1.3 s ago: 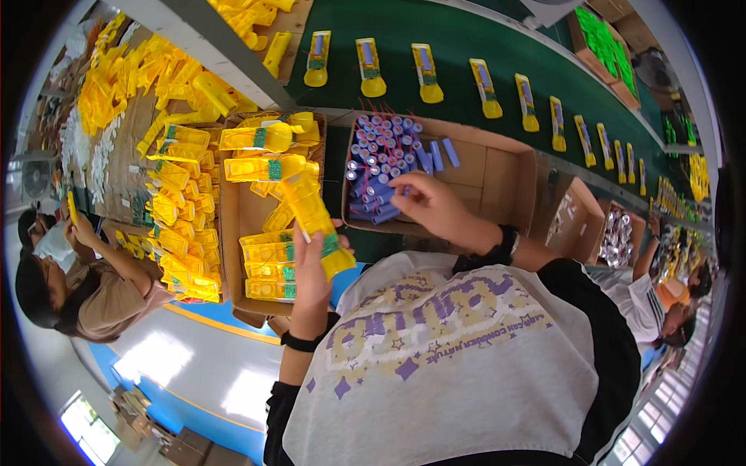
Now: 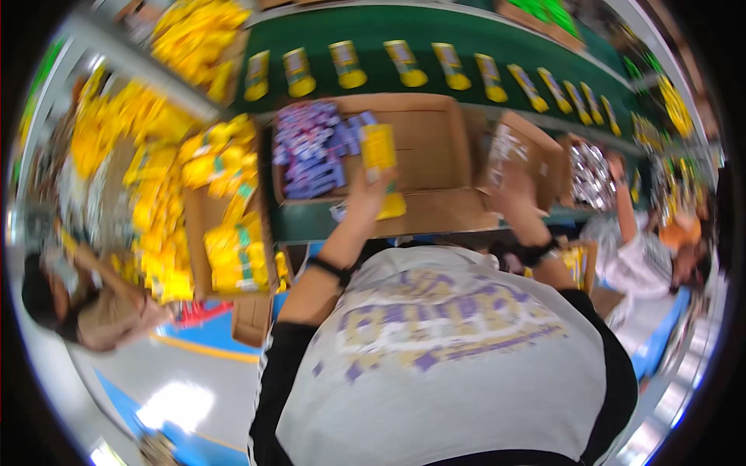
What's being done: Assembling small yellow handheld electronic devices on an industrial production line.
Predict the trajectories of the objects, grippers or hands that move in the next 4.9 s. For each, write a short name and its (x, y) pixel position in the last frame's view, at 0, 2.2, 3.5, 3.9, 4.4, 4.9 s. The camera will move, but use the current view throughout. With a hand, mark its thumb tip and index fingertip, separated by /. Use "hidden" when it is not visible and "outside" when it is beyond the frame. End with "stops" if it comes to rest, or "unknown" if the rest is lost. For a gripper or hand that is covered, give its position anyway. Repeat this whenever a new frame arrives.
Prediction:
cardboard box of white plastic parts: (525, 161) (310, 354) (322, 360) (321, 361) (313, 361) (304, 362)
left hand: (388, 171)/(384, 167) (344, 356)/(339, 354) (346, 372)/(345, 368) (345, 376)/(345, 372) (340, 379)/(340, 375) (336, 379)/(333, 376)

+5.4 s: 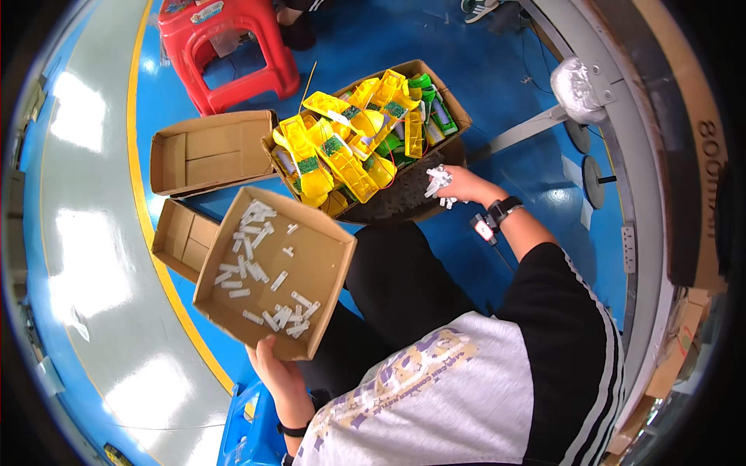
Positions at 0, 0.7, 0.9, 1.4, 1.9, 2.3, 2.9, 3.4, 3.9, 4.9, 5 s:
cardboard box of white plastic parts: (275, 273) (295, 266) (288, 269) (295, 269) (221, 313) (244, 330) (247, 337) (247, 340) (253, 329) (306, 276) (311, 273)
handful of white plastic parts: (439, 185) (295, 270) (290, 302) hidden hidden hidden hidden hidden hidden hidden hidden
handful of white plastic parts: hidden hidden hidden hidden hidden hidden hidden hidden hidden (443, 176) (442, 161)
left hand: (270, 339)/(256, 316) (282, 332)/(266, 301) (280, 334)/(263, 304) (282, 335)/(269, 305) (234, 377)/(229, 359) (256, 390)/(250, 374) (262, 398)/(256, 383) (264, 400)/(258, 385) (260, 394)/(253, 378) (274, 348)/(266, 323) (275, 351)/(266, 324)
right hand: (437, 195)/(432, 179) (311, 299)/(273, 276) (316, 313)/(268, 294) (300, 253)/(271, 243) (412, 208)/(404, 207) (351, 210)/(338, 201) (351, 204)/(338, 196) (349, 208)/(337, 199) (370, 203)/(358, 192) (436, 185)/(438, 172) (437, 175)/(438, 164)

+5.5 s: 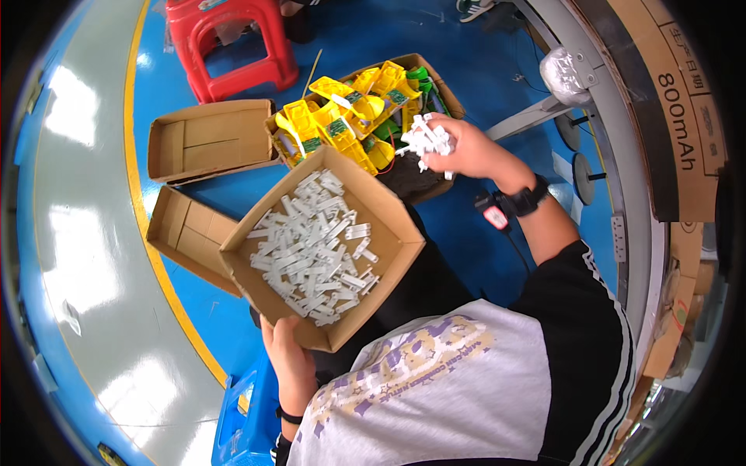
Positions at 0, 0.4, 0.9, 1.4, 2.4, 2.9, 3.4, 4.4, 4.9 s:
cardboard box of white plastic parts: (321, 248) (309, 244) (299, 238) (285, 243) (212, 310) (213, 295) (206, 303) (216, 300) (265, 298)
handful of white plastic parts: (427, 140) (328, 230) hidden hidden hidden hidden hidden hidden hidden
left hand: (289, 320)/(278, 295) (287, 316)/(273, 284) (277, 308)/(266, 279) (258, 316)/(256, 300) (244, 362)/(220, 368) (225, 354)/(219, 351) (217, 364)/(209, 363) (247, 362)/(227, 365) (250, 369)/(246, 353)
right hand: (424, 166)/(417, 143) (350, 281)/(304, 258) (324, 227)/(269, 229) (340, 201)/(295, 188) (402, 240)/(403, 237) (463, 275)/(465, 275) (429, 281)/(436, 284) (395, 247)/(397, 245) (406, 217)/(412, 223)

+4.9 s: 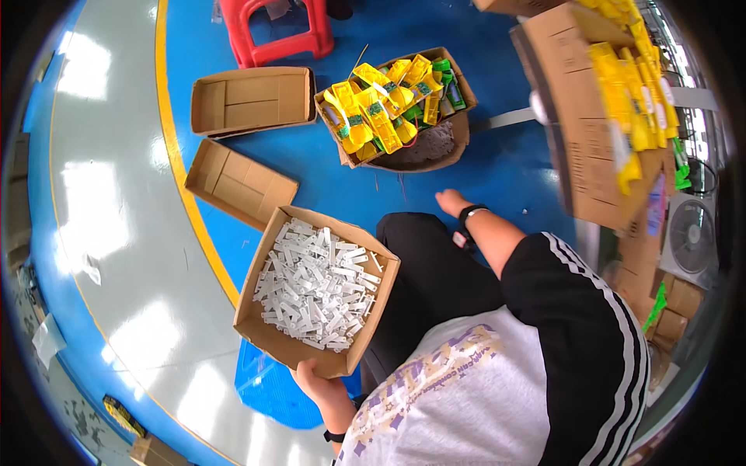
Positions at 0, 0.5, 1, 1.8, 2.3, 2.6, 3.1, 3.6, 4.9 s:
yellow plastic device casing: hidden (584, 281) (584, 281) (584, 281) (584, 281) (577, 284) (572, 274) (599, 306) (667, 274)
cardboard box of white plastic parts: (316, 289) (306, 252) (431, 320) (570, 332) (572, 338) stops
few small white plastic pieces: hidden (454, 238) (550, 349) hidden hidden hidden hidden hidden hidden
purple cylindrical battery: hidden hidden (602, 254) (602, 254) (602, 254) (602, 254) (602, 254) (602, 264) (677, 342)
left hand: (309, 361)/(299, 343) (274, 312)/(279, 304) (343, 383)/(342, 370) (554, 334)/(549, 315) (566, 303)/(556, 299) (572, 280)/(551, 286) (566, 254)/(560, 254) (589, 295)/(582, 280) (646, 274)/(644, 245)
right hand: (437, 195)/(440, 200) (419, 245)/(424, 249) (553, 349)/(546, 345) (573, 358)/(577, 351) (569, 345)/(578, 339) (564, 283)/(573, 277) (588, 267)/(573, 265) (583, 253)/(576, 250) (638, 317)/(645, 302)

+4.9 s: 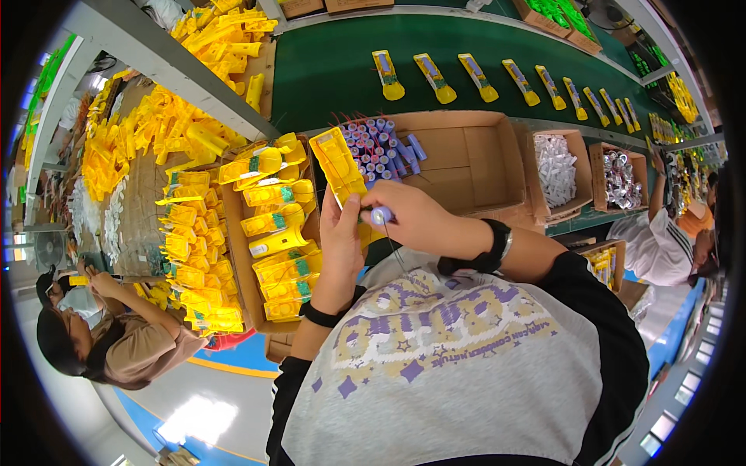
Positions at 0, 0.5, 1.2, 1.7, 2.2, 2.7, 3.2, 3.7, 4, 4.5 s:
yellow plastic device casing: (345, 181) (366, 185) (389, 201) (419, 183) (458, 171) (489, 163) stops
purple cylindrical battery: (378, 216) (386, 188) (394, 196) (421, 173) (459, 163) (488, 155) stops
yellow plastic device casing: (249, 167) (249, 167) (249, 167) (249, 167) (249, 166) (280, 204) (340, 198) (332, 202) (353, 200) (363, 191)
purple cylindrical battery: (417, 147) (417, 147) (417, 147) (417, 147) (417, 147) (419, 148) (390, 195) (402, 252) (407, 201) (405, 184)
left hand: (352, 195)/(347, 174) (384, 206)/(370, 178) (404, 216)/(391, 193) (371, 218)/(352, 199) (241, 161)/(251, 169) (272, 197)/(282, 188) (332, 207)/(335, 187) (326, 209)/(339, 191) (354, 213)/(345, 188) (367, 207)/(353, 182)
right hand: (372, 223)/(369, 207) (387, 191)/(384, 182) (388, 195)/(396, 183) (415, 167)/(415, 164) (450, 145)/(460, 133) (417, 154)/(423, 154) (361, 204)/(365, 193) (379, 246)/(375, 234) (373, 200)/(372, 188) (373, 176)/(375, 176)

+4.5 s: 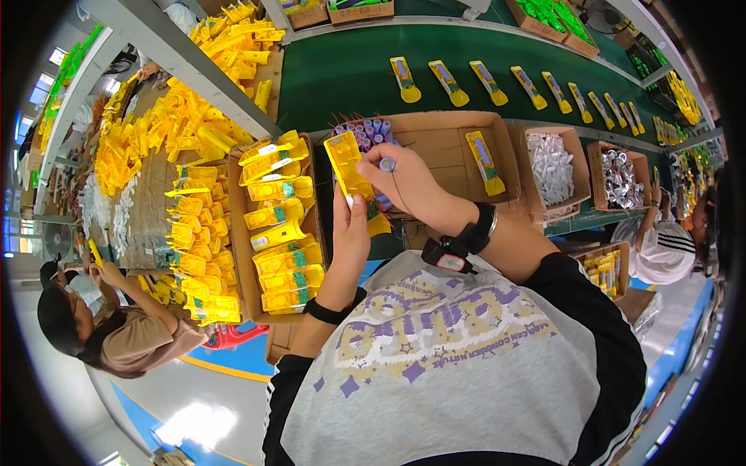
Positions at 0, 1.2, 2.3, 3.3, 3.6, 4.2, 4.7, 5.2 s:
yellow plastic device casing: (353, 178) (350, 175) (369, 188) (462, 155) stops
purple cylindrical battery: (387, 165) (402, 179) (369, 179) (463, 155) stops
yellow plastic device casing: (279, 235) (279, 235) (279, 235) (272, 216) (275, 216) (279, 209) (323, 225) (337, 237)
purple cylindrical battery: hidden hidden hidden (408, 162) (402, 157) (421, 166) (447, 173) (370, 205)
left hand: (358, 195)/(348, 173) (367, 196)/(360, 174) (382, 207)/(369, 182) (270, 217)/(274, 215) (282, 215)/(275, 222) (280, 234)/(277, 230) (338, 268)/(322, 214) (361, 270)/(333, 209)
right hand: (362, 164)/(366, 165) (395, 182)/(383, 172) (360, 187)/(367, 180) (424, 156)/(433, 144) (405, 170)/(413, 156) (427, 174)/(428, 168) (442, 181)/(438, 175) (346, 225)/(349, 206)

